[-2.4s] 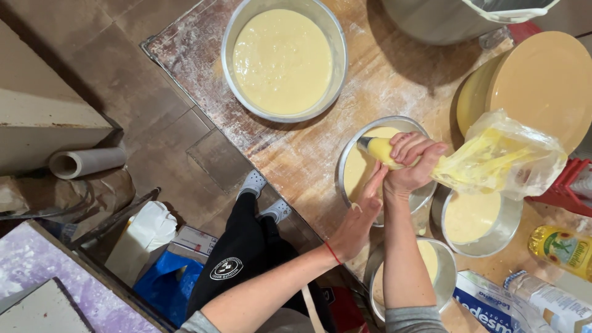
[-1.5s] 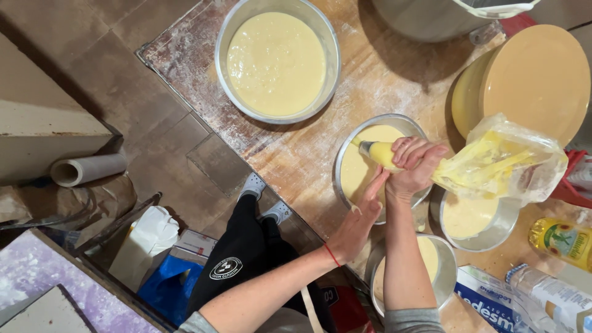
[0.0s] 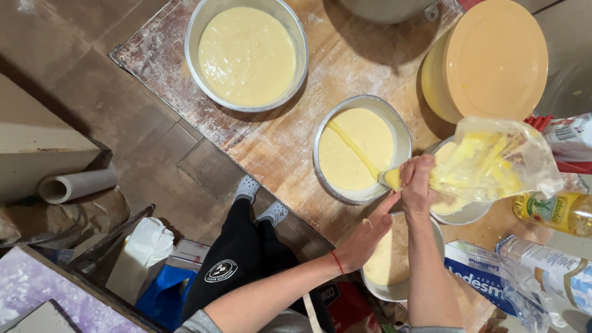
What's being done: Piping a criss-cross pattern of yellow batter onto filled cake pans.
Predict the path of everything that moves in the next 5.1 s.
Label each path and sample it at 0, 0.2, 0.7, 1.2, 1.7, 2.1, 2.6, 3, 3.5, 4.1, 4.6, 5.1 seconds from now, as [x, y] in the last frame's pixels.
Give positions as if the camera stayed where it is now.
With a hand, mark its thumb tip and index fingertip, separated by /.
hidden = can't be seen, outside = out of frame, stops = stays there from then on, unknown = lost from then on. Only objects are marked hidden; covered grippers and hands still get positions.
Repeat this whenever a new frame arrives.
clear piping bag of yellow batter: [453, 171] [453, 170] [481, 172] [438, 130] [429, 130] [452, 150] [469, 172] [466, 177] [410, 154] [414, 161] [434, 183] [441, 189]
left hand: [388, 218]/[397, 192] [385, 216]/[394, 192] [381, 195]/[399, 163] [362, 160]/[374, 134] [357, 156]/[369, 135] [373, 171]/[388, 155] [395, 189]/[407, 176] [396, 196]/[406, 181] [335, 195]/[350, 169] [340, 195]/[353, 173] [362, 210]/[377, 198] [366, 215]/[385, 207]
right hand: [430, 157]/[415, 174] [421, 156]/[409, 173] [450, 160]/[437, 148] [431, 117]/[406, 121] [425, 115]/[400, 125] [442, 133]/[417, 143] [450, 158]/[430, 167] [439, 160]/[426, 171] [393, 152]/[372, 157] [389, 152]/[374, 161] [406, 179]/[390, 188] [405, 186]/[393, 196]

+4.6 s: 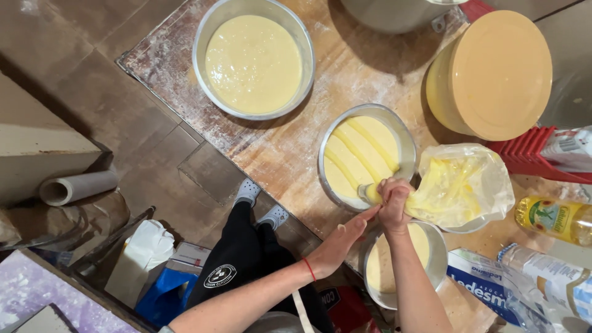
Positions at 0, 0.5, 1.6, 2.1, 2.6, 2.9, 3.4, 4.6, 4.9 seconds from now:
clear piping bag of yellow batter: [433, 192] [440, 198] [456, 143] [491, 110] [524, 115] [509, 109] [510, 114] outside outside
round tan plastic lid: [502, 75] [502, 75] [502, 75] [450, 90] [450, 93] [462, 90] [571, 96] outside [455, 327]
left hand: [362, 219]/[376, 207] [365, 224]/[384, 216] [464, 118]/[450, 45] [482, 83]/outside [509, 81]/outside [503, 73]/outside [500, 65]/outside outside outside
right hand: [405, 188]/[389, 197] [404, 195]/[392, 204] [408, 154]/[412, 131] [496, 101]/[508, 98] [490, 103]/[493, 111] [508, 102]/[508, 109] outside outside outside

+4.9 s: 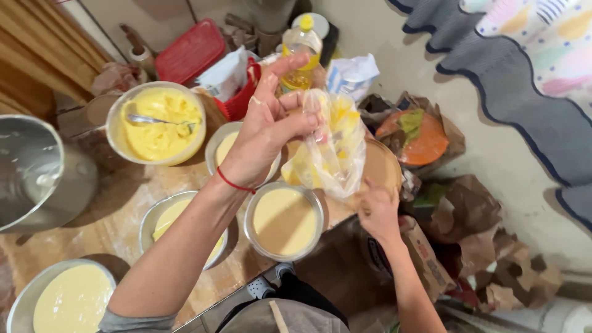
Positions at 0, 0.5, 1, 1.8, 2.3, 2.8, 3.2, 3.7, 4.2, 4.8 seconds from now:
clear piping bag of yellow batter: [328, 146] [218, 136] [150, 118] [125, 120] [107, 103] [119, 167] [110, 167] [115, 178] [124, 175] [154, 172]
metal spoon: [155, 120] [155, 120] [155, 120] hidden hidden hidden hidden [194, 123] [167, 113] [183, 137]
left hand: [313, 121]/[303, 62] [188, 129]/[184, 102] [117, 132]/[128, 119] [130, 145]/[127, 127] [104, 126]/[98, 106] [122, 176]/[94, 161] [121, 175]/[88, 158] [131, 187]/[107, 170] [134, 176]/[116, 159] [171, 175]/[155, 164]
right hand: [358, 204]/[358, 197] [245, 117]/[231, 105] [176, 91]/[165, 86] [144, 83]/[118, 80] [148, 86]/[138, 82] [155, 116]/[158, 113] [151, 119]/[151, 117] [185, 98]/[187, 92] [194, 109]/[186, 104] [199, 135]/[182, 134]

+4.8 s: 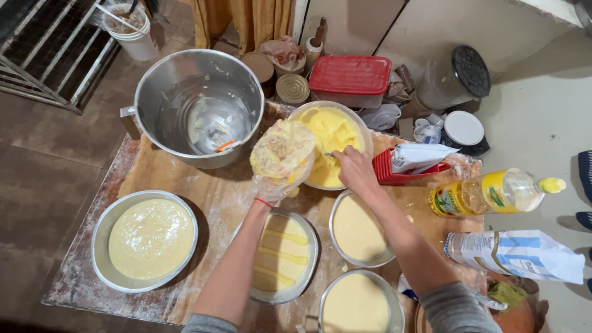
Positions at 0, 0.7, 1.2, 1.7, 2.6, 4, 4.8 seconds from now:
clear piping bag of yellow batter: [283, 159] [291, 157] [314, 153] [306, 141] [284, 157] [309, 154] [285, 155]
metal spoon: [331, 154] [374, 127] [341, 147] [332, 143] [335, 163] [324, 152] [351, 118]
left hand: [294, 173]/[288, 153] [308, 164]/[289, 126] [323, 164]/[322, 130] [307, 150]/[312, 131] [299, 155]/[283, 127] [333, 164]/[326, 128] [293, 154]/[287, 130]
right hand: [348, 167]/[335, 154] [399, 137]/[383, 124] [366, 163]/[346, 142] [365, 170]/[353, 143] [348, 172]/[339, 161] [350, 178]/[340, 151] [365, 136]/[364, 124]

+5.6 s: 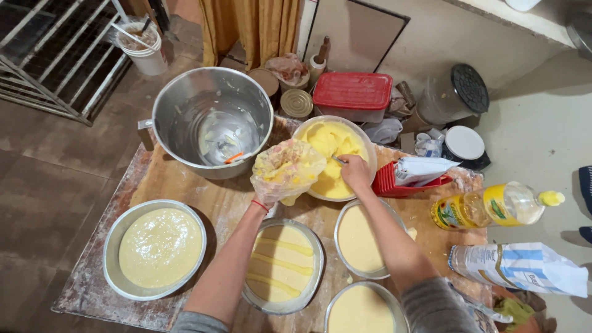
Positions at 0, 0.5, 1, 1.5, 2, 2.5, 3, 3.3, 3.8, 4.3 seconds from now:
clear piping bag of yellow batter: [287, 172] [292, 173] [304, 174] [315, 168] [306, 152] [288, 176] [294, 169] [292, 173] [309, 169] [317, 160]
metal spoon: [339, 160] [370, 145] [337, 153] [336, 159] [344, 140] [351, 147] [337, 163] [349, 160] [348, 150] [337, 163]
left hand: [293, 170]/[286, 145] [311, 182]/[298, 145] [326, 186]/[315, 136] [335, 179]/[333, 141] [321, 163]/[311, 137] [298, 177]/[299, 152] [300, 165]/[304, 144] [305, 178]/[305, 145] [335, 189]/[324, 134] [332, 163]/[336, 147]
right hand: [346, 164]/[339, 157] [381, 157]/[372, 144] [380, 182]/[363, 158] [374, 180]/[358, 160] [394, 177]/[380, 152] [362, 159]/[363, 150] [348, 169]/[344, 165] [358, 166]/[351, 160] [398, 178]/[374, 156] [367, 195]/[356, 165]

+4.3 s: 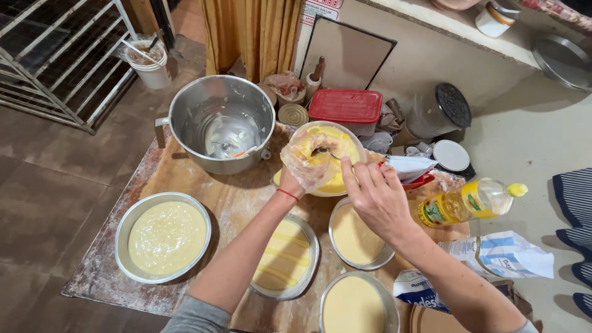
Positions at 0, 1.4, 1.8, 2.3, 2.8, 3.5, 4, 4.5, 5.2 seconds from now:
clear piping bag of yellow batter: [314, 157] [334, 153] [342, 151] [385, 145] [348, 204] [325, 229] [310, 238] [317, 231] [338, 213]
metal spoon: [333, 156] hidden [323, 174] stops
left hand: [328, 160]/[332, 146] [334, 152]/[339, 137] [339, 168]/[348, 128] [405, 162]/[415, 126] [340, 243]/[332, 187] [317, 247]/[293, 230] [308, 253]/[282, 239] [316, 248]/[291, 234] [328, 230]/[312, 215]
right hand: [359, 184]/[349, 157] [369, 156]/[355, 146] [409, 124]/[394, 125] [351, 166]/[356, 131] [344, 190]/[336, 205] [339, 194]/[331, 214] [317, 200]/[315, 220] [328, 194]/[325, 214] [354, 180]/[350, 198]

